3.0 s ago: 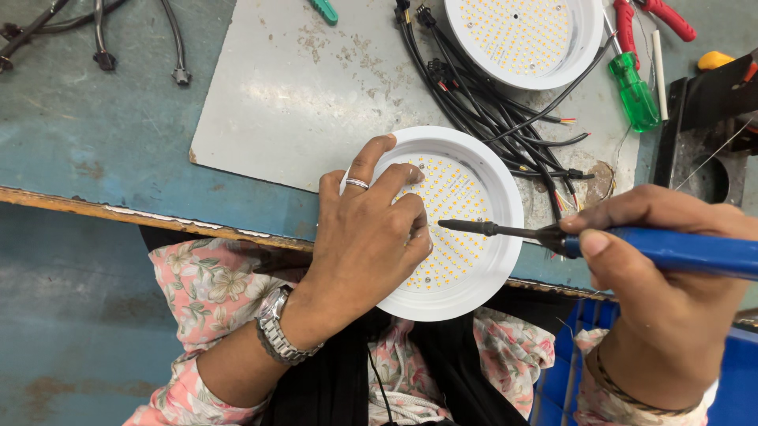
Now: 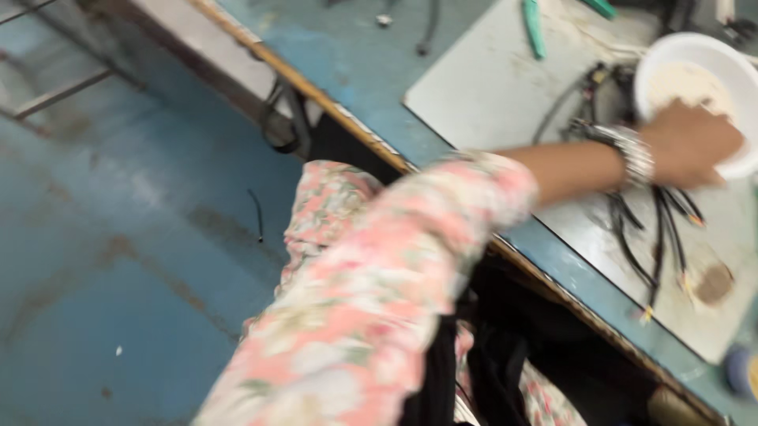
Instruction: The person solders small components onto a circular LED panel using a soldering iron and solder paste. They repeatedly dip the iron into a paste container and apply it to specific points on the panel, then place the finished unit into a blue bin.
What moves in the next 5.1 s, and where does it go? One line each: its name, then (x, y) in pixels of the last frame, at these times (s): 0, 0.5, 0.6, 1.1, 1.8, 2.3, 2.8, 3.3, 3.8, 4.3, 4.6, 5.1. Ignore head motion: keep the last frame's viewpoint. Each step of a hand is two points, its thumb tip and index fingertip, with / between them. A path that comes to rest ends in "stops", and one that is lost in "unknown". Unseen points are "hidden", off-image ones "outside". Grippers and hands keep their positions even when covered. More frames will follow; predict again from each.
round white LED panel: (701, 104) (740, 63) (753, 50) (433, 116) (442, 125) (403, 78) (432, 92) (469, 155) (465, 194) (484, 208) (473, 185) (431, 180)
green-handled screwdriver: (732, 201) (732, 201) (732, 201) (732, 201) (732, 201) (732, 201) (621, 234) (505, 268) (520, 278) (564, 300) (584, 290) (522, 310)

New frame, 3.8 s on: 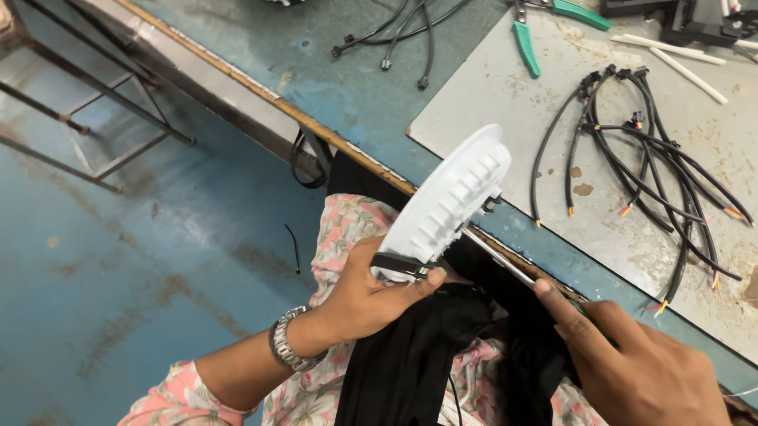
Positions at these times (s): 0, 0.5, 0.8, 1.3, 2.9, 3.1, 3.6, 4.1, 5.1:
round white LED panel: (443, 204) (455, 218) (436, 198) (408, 194) (394, 130) (400, 129) (409, 141) (464, 142) (486, 149)
green-handled screwdriver: (533, 286) (575, 307) (584, 293) (518, 314) hidden hidden hidden outside outside
short black cable with connector: (669, 148) (669, 148) (669, 148) (669, 148) (669, 148) (669, 148) (641, 132) (652, 116) (680, 73)
left hand: (438, 280)/(433, 271) (439, 300)/(453, 261) (423, 282)/(437, 256) (387, 272)/(391, 259) (388, 207)/(368, 156) (393, 206)/(374, 159) (403, 214)/(387, 173) (442, 215)/(426, 170) (471, 210)/(470, 180)
right hand: (574, 337)/(545, 290) (585, 340)/(570, 289) (590, 336)/(546, 285) (508, 331)/(492, 276) unknown

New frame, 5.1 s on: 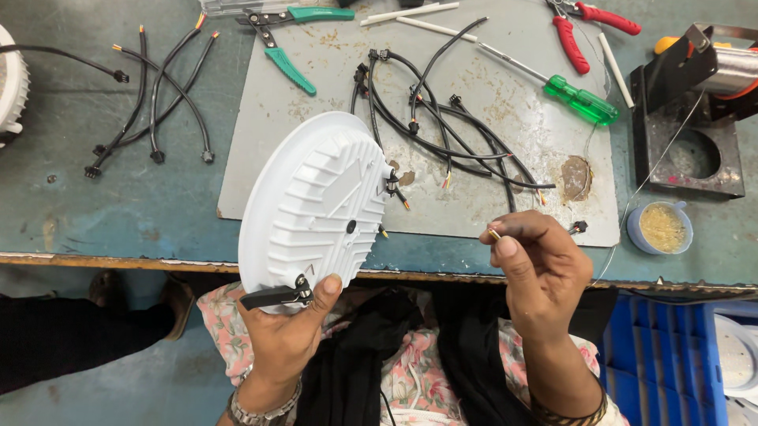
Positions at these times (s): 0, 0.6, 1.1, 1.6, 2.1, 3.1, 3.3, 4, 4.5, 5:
round white LED panel: (314, 213) (352, 226) (362, 226) (369, 230) (370, 237) (385, 213) (382, 222) (529, 298) (542, 287) (532, 271)
short black cable with connector: (535, 234) (495, 241) (490, 249) (484, 254) (488, 256) (467, 266) (481, 264) hidden hidden hidden
left hand: (334, 280)/(318, 249) (363, 294)/(363, 273) (378, 292)/(381, 281) (383, 299)/(385, 293) (387, 310)/(386, 302) (406, 302)/(400, 291) (401, 306)/(396, 294) (492, 392)/(542, 395) (498, 394)/(554, 394) (479, 388)/(537, 388)
right hand: (505, 238)/(500, 232) (444, 244)/(446, 241) (425, 248)/(428, 243) (414, 250)/(423, 247) (410, 256)/(419, 253) (431, 257)/(435, 238) (425, 250)/(431, 237) (509, 266)/(510, 260) (524, 265)/(526, 257) (533, 250)/(537, 242)

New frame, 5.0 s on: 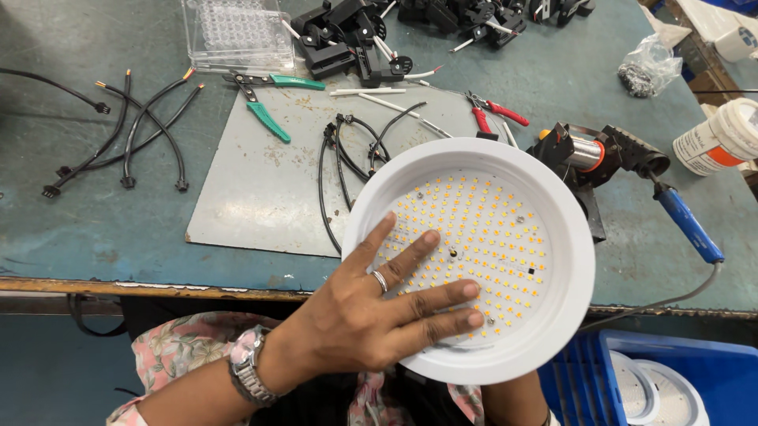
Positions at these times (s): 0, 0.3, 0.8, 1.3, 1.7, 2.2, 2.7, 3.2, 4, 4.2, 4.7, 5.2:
round white LED panel: (468, 260) (442, 250) (463, 238) (206, 150) (302, 247) (336, 238) (345, 244) (337, 245) (325, 251) (326, 250) (344, 240) (334, 242)
short black cable with connector: hidden hidden hidden hidden (198, 226) (219, 206) (231, 217) (215, 221) (217, 224) (221, 221) (225, 234) (210, 246)
left hand: (436, 332)/(476, 320) (419, 321)/(451, 305) (443, 316)/(472, 300) (258, 240)/(277, 218) (303, 299)/(331, 270) (330, 255)/(329, 236) (330, 250)/(328, 244) (322, 261)/(314, 259) (325, 265)/(330, 256) (329, 257)/(326, 251) (332, 254)/(338, 245) (324, 256)/(329, 249)
right hand: (468, 257)/(470, 252) (520, 235)/(531, 223) (467, 245)/(461, 231) (302, 134)/(294, 135) (316, 240)/(315, 229) (403, 235)/(398, 221) (393, 275)/(391, 262) (365, 270)/(337, 242) (539, 278)/(540, 259) (529, 280)/(527, 269) (383, 311)/(369, 277) (372, 271)/(362, 247)

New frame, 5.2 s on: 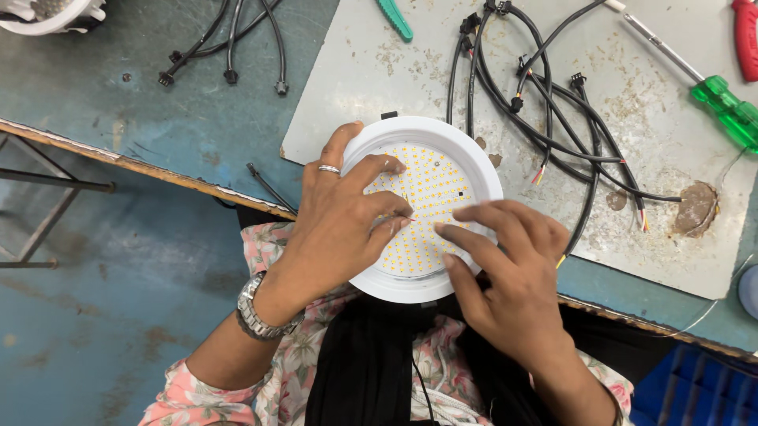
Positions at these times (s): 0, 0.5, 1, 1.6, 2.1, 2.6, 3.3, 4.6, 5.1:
round white LED panel: (411, 209) (406, 208) (406, 210) (386, 218) (391, 218) (375, 216) (344, 204) (405, 191) (408, 191)
blue-handled soldering iron: hidden hidden hidden hidden hidden outside outside (550, 141) (549, 146)
small blue solder paste tub: (750, 291) (750, 291) (750, 291) (750, 291) (750, 291) (750, 291) (750, 291) (448, 188) (447, 190)
short black cable with connector: (274, 192) (270, 190) (267, 192) (261, 194) (267, 189) (263, 190) hidden (267, 167) (270, 165)
left hand: (396, 224)/(403, 216) (401, 215)/(400, 206) (398, 214)/(396, 204) (380, 228)/(381, 222) (382, 226)/(386, 217) (374, 219)/(374, 211) (346, 221)/(339, 222) (399, 191)/(398, 182) (402, 196)/(401, 181)
right hand: (448, 260)/(441, 232) (435, 234)/(421, 207) (421, 247)/(412, 220) outside outside outside (742, 335)/outside (449, 232)/(496, 181) (446, 234)/(502, 188)

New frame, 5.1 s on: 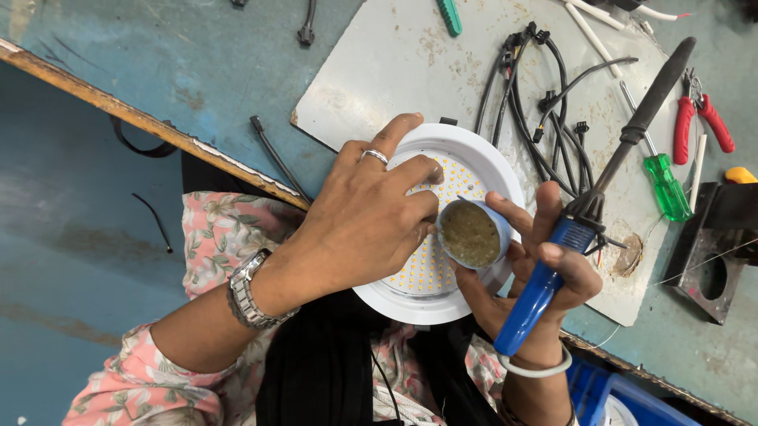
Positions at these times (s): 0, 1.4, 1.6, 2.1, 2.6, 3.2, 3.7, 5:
round white LED panel: (431, 224) (430, 227) (429, 227) (430, 229) (438, 233) (424, 235) (412, 230) (393, 227)
blue-handled soldering iron: (580, 222) (571, 233) (586, 235) (677, 403) (685, 414) (692, 423) (651, 358) (624, 315)
small blue solder paste tub: (473, 233) (470, 243) (482, 242) (657, 319) (659, 341) (671, 333) stops
short black cable with connector: (280, 160) (279, 165) (280, 166) (287, 168) (309, 176) (309, 174) (286, 165) (270, 162)
left hand: (423, 227)/(426, 211) (423, 229)/(423, 215) (421, 231)/(424, 215) (420, 236)/(415, 229) (428, 241)/(420, 236) (421, 241)/(416, 234) (408, 238)/(402, 232) (387, 236)/(386, 226)
right hand: (451, 267)/(541, 252) (447, 274)/(535, 260) (459, 273)/(553, 259) (610, 325)/(710, 333) (635, 348)/(640, 340) (680, 374)/(710, 376) (675, 369)/(693, 363) (607, 291)/(603, 294)

